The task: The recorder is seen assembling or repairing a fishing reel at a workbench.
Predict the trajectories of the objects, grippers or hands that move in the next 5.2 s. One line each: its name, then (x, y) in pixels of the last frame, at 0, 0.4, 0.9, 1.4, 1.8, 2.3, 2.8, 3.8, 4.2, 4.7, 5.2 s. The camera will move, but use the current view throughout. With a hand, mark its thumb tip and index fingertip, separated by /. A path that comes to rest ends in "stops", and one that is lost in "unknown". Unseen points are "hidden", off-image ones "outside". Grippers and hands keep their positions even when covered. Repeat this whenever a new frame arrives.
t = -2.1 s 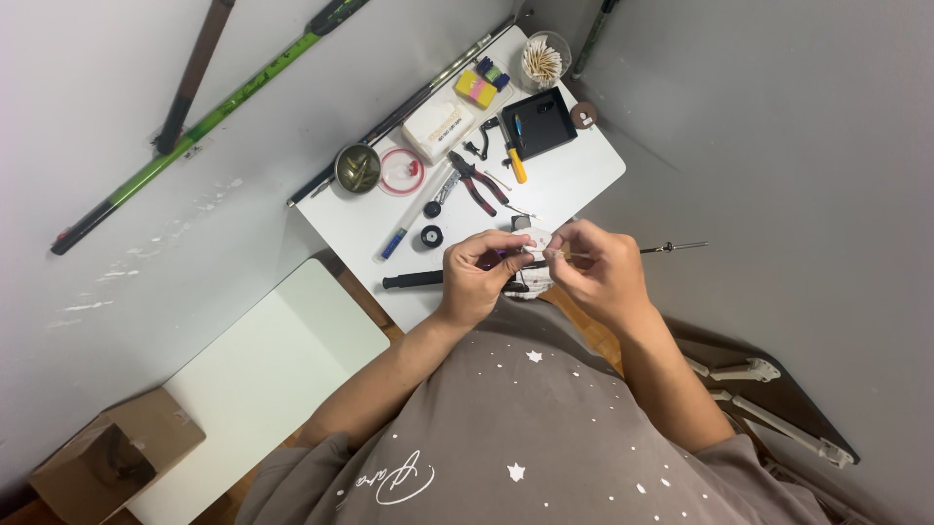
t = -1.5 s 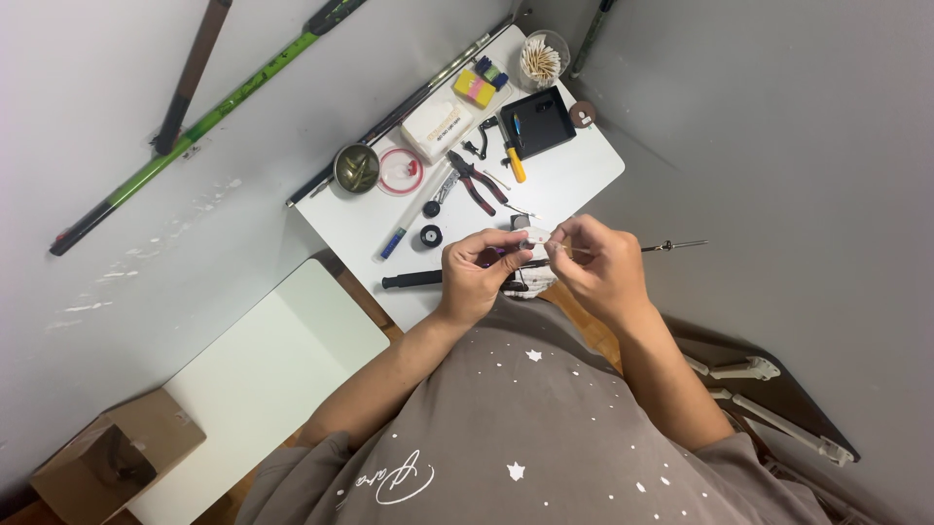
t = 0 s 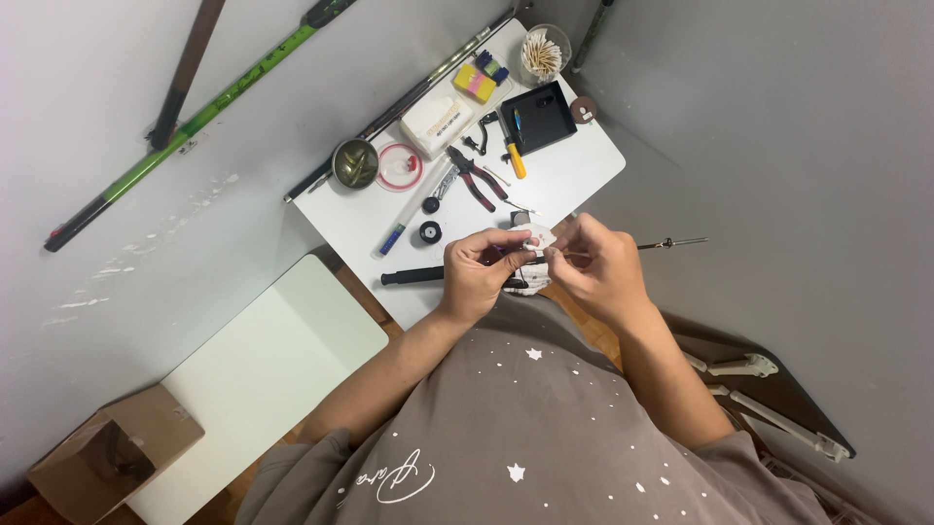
left hand: (531, 254)/(532, 237) (532, 253)/(532, 237) (532, 252)/(532, 234) (519, 238)/(528, 230) (524, 242)/(529, 235) (525, 242)/(528, 239) (527, 247)/(528, 241) stops

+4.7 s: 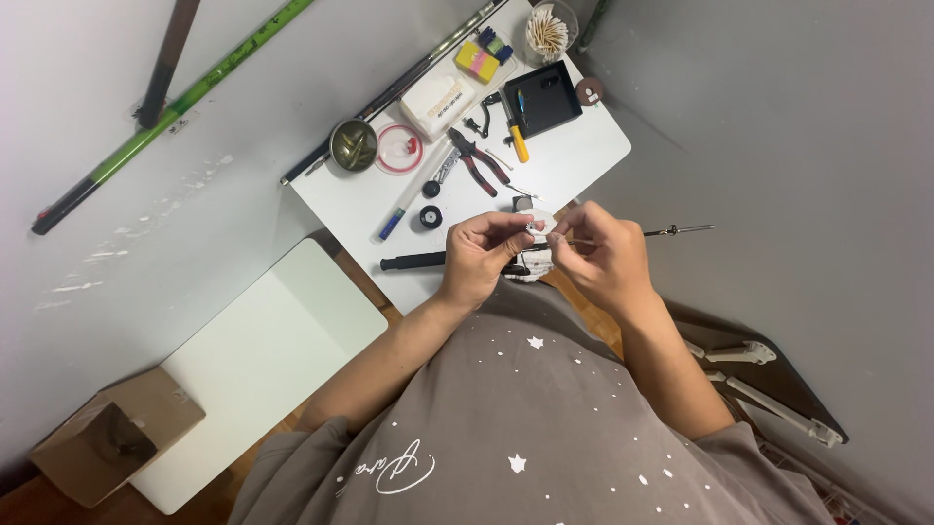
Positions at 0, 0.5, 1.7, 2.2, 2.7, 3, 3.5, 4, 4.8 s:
wooden cotton swab: (565, 239) (566, 240) (590, 167) (585, 164) (578, 141) (552, 144) (527, 146) (526, 143) (534, 136)
small metal reel washer: (530, 229) (532, 230) (517, 198) (516, 205) (516, 204) (512, 202) (498, 213) (498, 214) (571, 211)
left hand: (529, 237)/(532, 220) (531, 239)/(534, 221) (508, 201)/(518, 197) (512, 211)/(511, 206) (514, 211)/(511, 202) (510, 209)/(508, 200) (494, 222)/(494, 213) (496, 221)/(492, 213) (566, 214)/(567, 208)
right hand: (554, 234)/(565, 234) (555, 234)/(568, 234) (596, 163)/(587, 169) (590, 155)/(592, 152) (586, 136)/(596, 128) (551, 146)/(550, 128) (534, 153)/(533, 146) (529, 139)/(530, 133) (571, 221)/(575, 207)

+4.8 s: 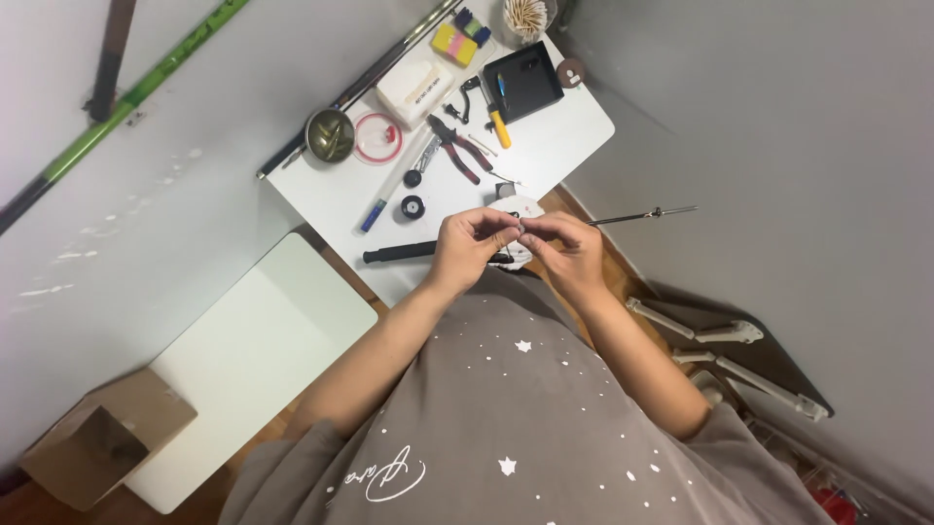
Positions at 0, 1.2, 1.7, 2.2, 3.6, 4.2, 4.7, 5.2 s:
small metal reel washer: (521, 227) (519, 238) (508, 245) stops
left hand: (516, 230)/(518, 224) (502, 273)/(491, 220) (508, 269)/(479, 209) (509, 264)/(480, 209) stops
right hand: (521, 238)/(524, 224) (524, 244)/(521, 235) (515, 255)/(511, 245) (514, 253)/(509, 244) (511, 251)/(504, 242) stops

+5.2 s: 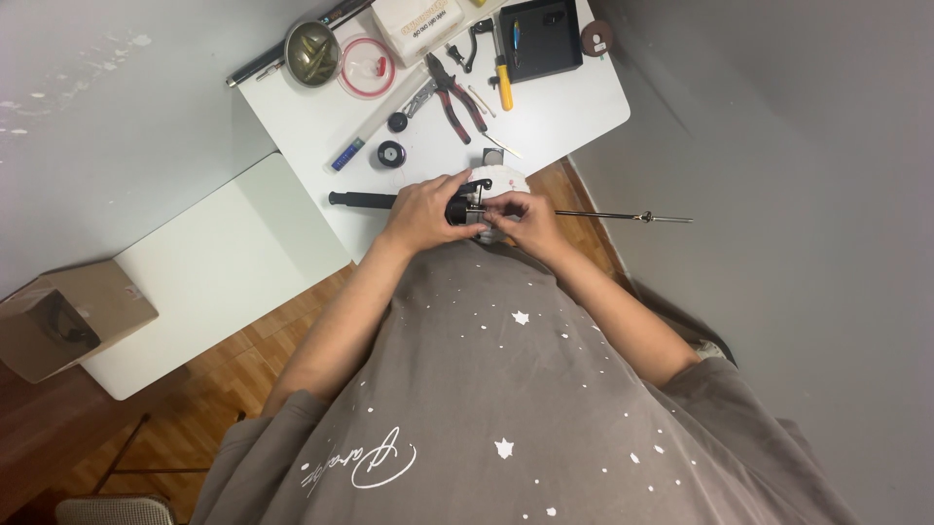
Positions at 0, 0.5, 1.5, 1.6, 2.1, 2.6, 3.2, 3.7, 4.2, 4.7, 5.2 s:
purple and black reel spool: (391, 153) (391, 153) (391, 153) (391, 153) (391, 153) (391, 153) (391, 153) (387, 154) (426, 137) (495, 188) (494, 142)
left hand: (484, 229)/(467, 170) (483, 229)/(466, 171) (484, 228)/(467, 171) (484, 228)/(466, 171) (484, 230)/(467, 173) (484, 230)/(468, 171) (458, 191)/(441, 144) (394, 172)/(385, 142) (411, 162)/(407, 108) (459, 209)/(489, 157) (472, 173)/(482, 135)
right hand: (488, 216)/(486, 205) (487, 217)/(485, 206) (476, 218)/(478, 203) (478, 216)/(477, 203) (476, 216)/(480, 205) (477, 219)/(479, 205) (510, 229)/(509, 217) (521, 224)/(522, 213) (527, 193)/(531, 174) (505, 234)/(516, 176) (531, 207)/(526, 189)

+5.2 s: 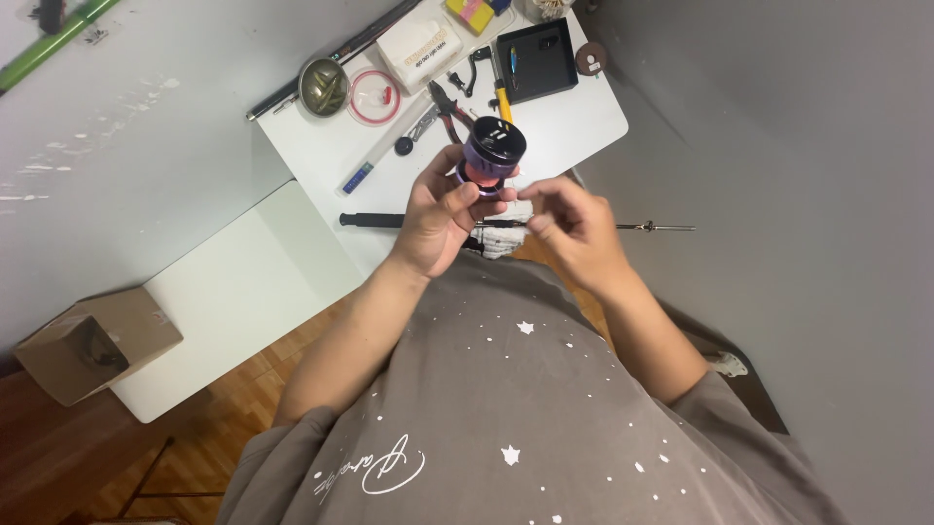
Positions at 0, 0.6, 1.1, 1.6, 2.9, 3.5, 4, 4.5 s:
purple and black reel spool: (490, 155) (493, 183) (496, 197) (504, 217) (526, 199) (531, 214) (515, 223) (503, 227)
left hand: (473, 185)/(482, 150) (458, 195)/(479, 168) (492, 223)/(490, 185) (484, 214)/(499, 182) (513, 194)/(490, 135) (472, 221)/(477, 190) (482, 256)/(478, 196) (470, 238)/(476, 200)
right hand: (531, 216)/(526, 200) (547, 177)/(542, 188) (546, 191)/(540, 195) (530, 195)/(525, 201) (527, 215)/(536, 190) (543, 208)/(527, 192) (526, 221)/(520, 208) (506, 233)/(500, 211)

